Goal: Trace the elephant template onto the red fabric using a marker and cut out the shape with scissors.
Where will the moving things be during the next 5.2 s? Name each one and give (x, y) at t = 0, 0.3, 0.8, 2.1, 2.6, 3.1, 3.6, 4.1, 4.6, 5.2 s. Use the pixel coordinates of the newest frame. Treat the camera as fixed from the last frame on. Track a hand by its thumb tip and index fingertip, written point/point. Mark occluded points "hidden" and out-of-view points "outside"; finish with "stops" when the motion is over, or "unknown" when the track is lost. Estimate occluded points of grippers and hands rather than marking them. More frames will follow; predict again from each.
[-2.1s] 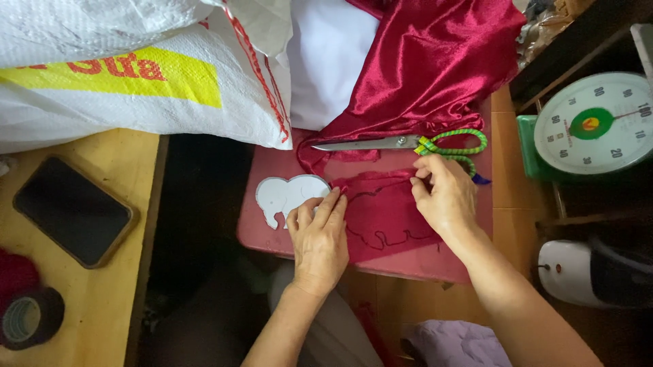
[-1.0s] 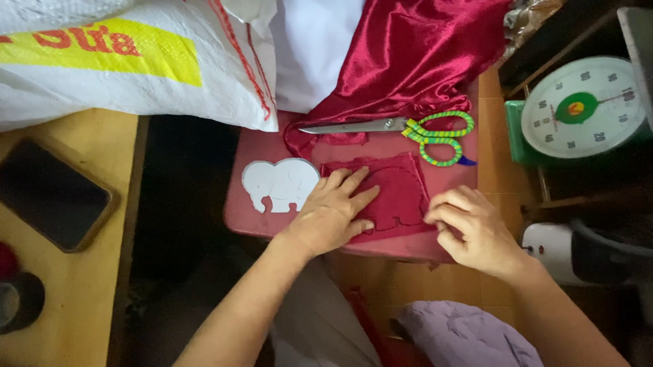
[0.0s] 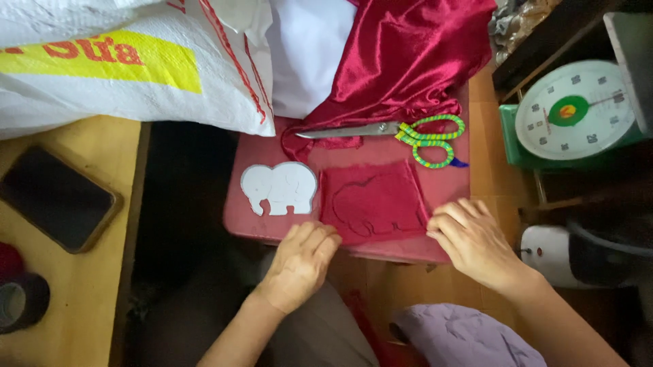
small red fabric piece with elephant outline: (371, 203) (378, 209) (367, 208) (391, 211) stops
left hand: (328, 247)/(339, 239) (354, 237)/(358, 222) (335, 218)/(337, 182) (409, 161)/(407, 162) (409, 167)/(410, 165) (414, 164)/(413, 167) (409, 169)/(411, 160) (404, 168)/(406, 167) (397, 169)/(401, 169) (413, 167)/(411, 162)
right hand: (429, 232)/(433, 232) (411, 219)/(409, 213) (376, 228)/(391, 182) (429, 227)/(439, 221) (428, 227)/(438, 221) (429, 227)/(439, 220) (428, 227)/(437, 217) (427, 228)/(436, 216) (427, 229)/(436, 214) (430, 228)/(435, 227)

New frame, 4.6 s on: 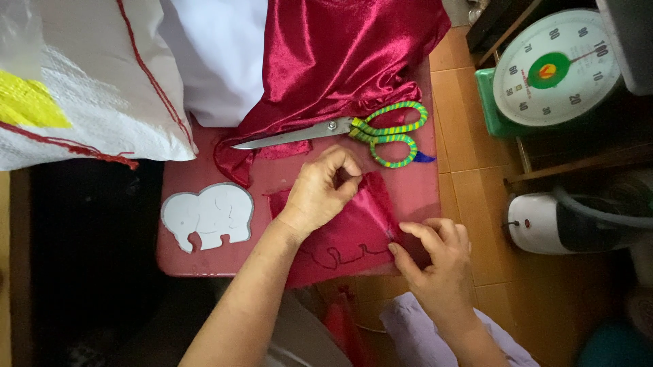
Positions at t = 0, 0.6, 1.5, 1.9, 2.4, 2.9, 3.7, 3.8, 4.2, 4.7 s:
small red fabric piece with elephant outline: (345, 232) (350, 229) (343, 234) (343, 233) (352, 234) (356, 233) (352, 241) (354, 246) (341, 233) (341, 233)
left hand: (349, 181)/(352, 183) (369, 176)/(364, 171) (376, 188)/(378, 171) (376, 186)/(377, 169) (386, 184)/(375, 175) (388, 178)/(381, 177) (392, 181)/(379, 163) (392, 178)/(380, 160) (260, 208)/(261, 195) (298, 228)/(286, 222)
right hand: (392, 246)/(400, 228) (396, 245)/(401, 243) (391, 236)/(402, 190) (389, 236)/(394, 192) (407, 254)/(414, 229) (405, 258)/(409, 226) (395, 237)/(386, 237) (388, 227)/(381, 226) (388, 221)/(381, 211) (385, 222)/(376, 210)

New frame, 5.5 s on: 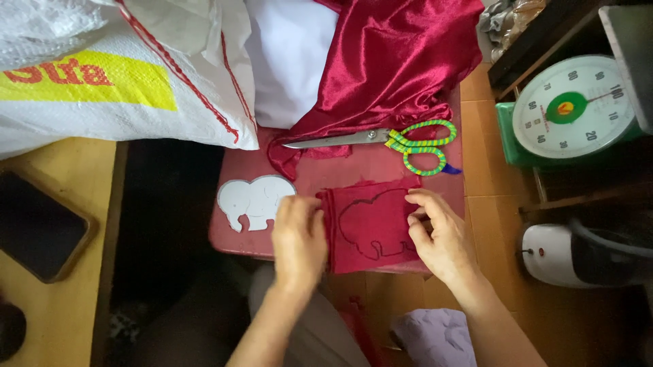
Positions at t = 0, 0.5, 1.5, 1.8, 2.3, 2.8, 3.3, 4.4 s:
black and grey marker: hidden hidden hidden outside outside outside outside (235, 330)
left hand: (321, 220)/(325, 209) (338, 248)/(341, 212) (339, 259)/(346, 229) (350, 274)/(355, 244) (332, 273)/(350, 252) (320, 294)/(331, 257) (344, 285)/(351, 252) outside
right hand: (414, 219)/(407, 201) (454, 202)/(446, 181) (430, 228)/(423, 205) (428, 259)/(425, 238) (429, 247)/(429, 234) (429, 247)/(427, 235) (441, 173)/(439, 165) outside/(329, 356)

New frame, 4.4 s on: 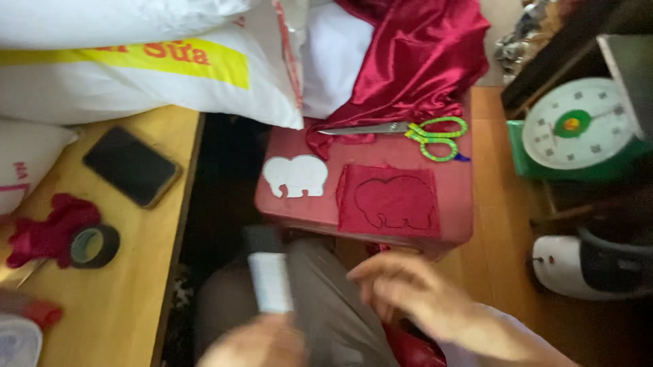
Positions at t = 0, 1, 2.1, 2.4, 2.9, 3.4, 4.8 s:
black and grey marker: (269, 279) (402, 295) (469, 251) (470, 261) (499, 290) (593, 264) (492, 237)
black marker cap: hidden hidden (506, 270) (516, 266) hidden hidden (369, 148)
left hand: (280, 330)/(277, 329) (401, 293)/(417, 286) (426, 227)/(432, 213) (440, 265)/(434, 251) (490, 307)/(465, 309) (441, 276)/(426, 282) (432, 209)/(442, 207)
right hand: (381, 276)/(357, 271) (397, 309)/(389, 313) (473, 266)/(466, 241) (485, 262)/(482, 256) (563, 239)/(540, 269) outside/(644, 273) (474, 231)/(492, 231)

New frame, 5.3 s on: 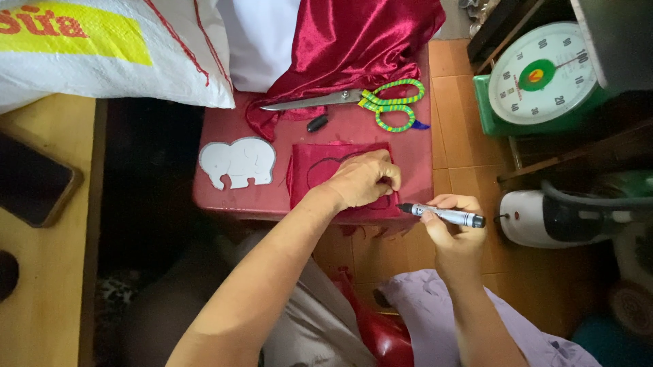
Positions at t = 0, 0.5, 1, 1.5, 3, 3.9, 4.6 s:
black and grey marker: (445, 215) (434, 216) (439, 215) (444, 215) (449, 210) (417, 220) (445, 235)
left hand: (390, 193)/(394, 191) (391, 194)/(395, 192) (391, 194)/(395, 195) (393, 196)/(395, 195) (387, 198)/(388, 197) (296, 219)/(300, 207) (289, 234)/(295, 218)
right hand: (424, 210)/(445, 209) (412, 213)/(429, 211) (418, 211)/(436, 209) (424, 209)/(442, 209) (427, 207)/(443, 205) (396, 218)/(416, 213) (430, 228)/(451, 226)

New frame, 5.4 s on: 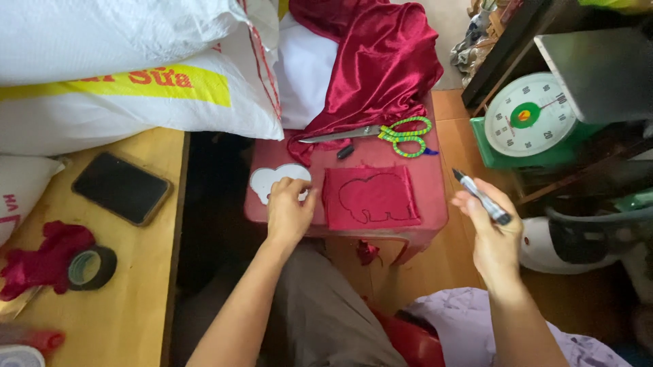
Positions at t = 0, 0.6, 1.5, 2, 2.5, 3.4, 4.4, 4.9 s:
black and grey marker: (483, 199) (428, 150) (425, 161) (435, 145) (422, 146) (409, 157) (415, 153) (410, 152)
left hand: (315, 192)/(310, 189) (331, 176)/(320, 166) (363, 177)/(368, 171) (371, 170)/(367, 168) (369, 174)/(368, 171) (372, 184)/(379, 177) stops
right hand: (467, 199)/(475, 182) (405, 171)/(417, 150) (412, 161)/(426, 155) (422, 152)/(429, 135) (406, 165)/(413, 142) (401, 157)/(398, 153) (408, 151)/(404, 149) (404, 150)/(402, 149)

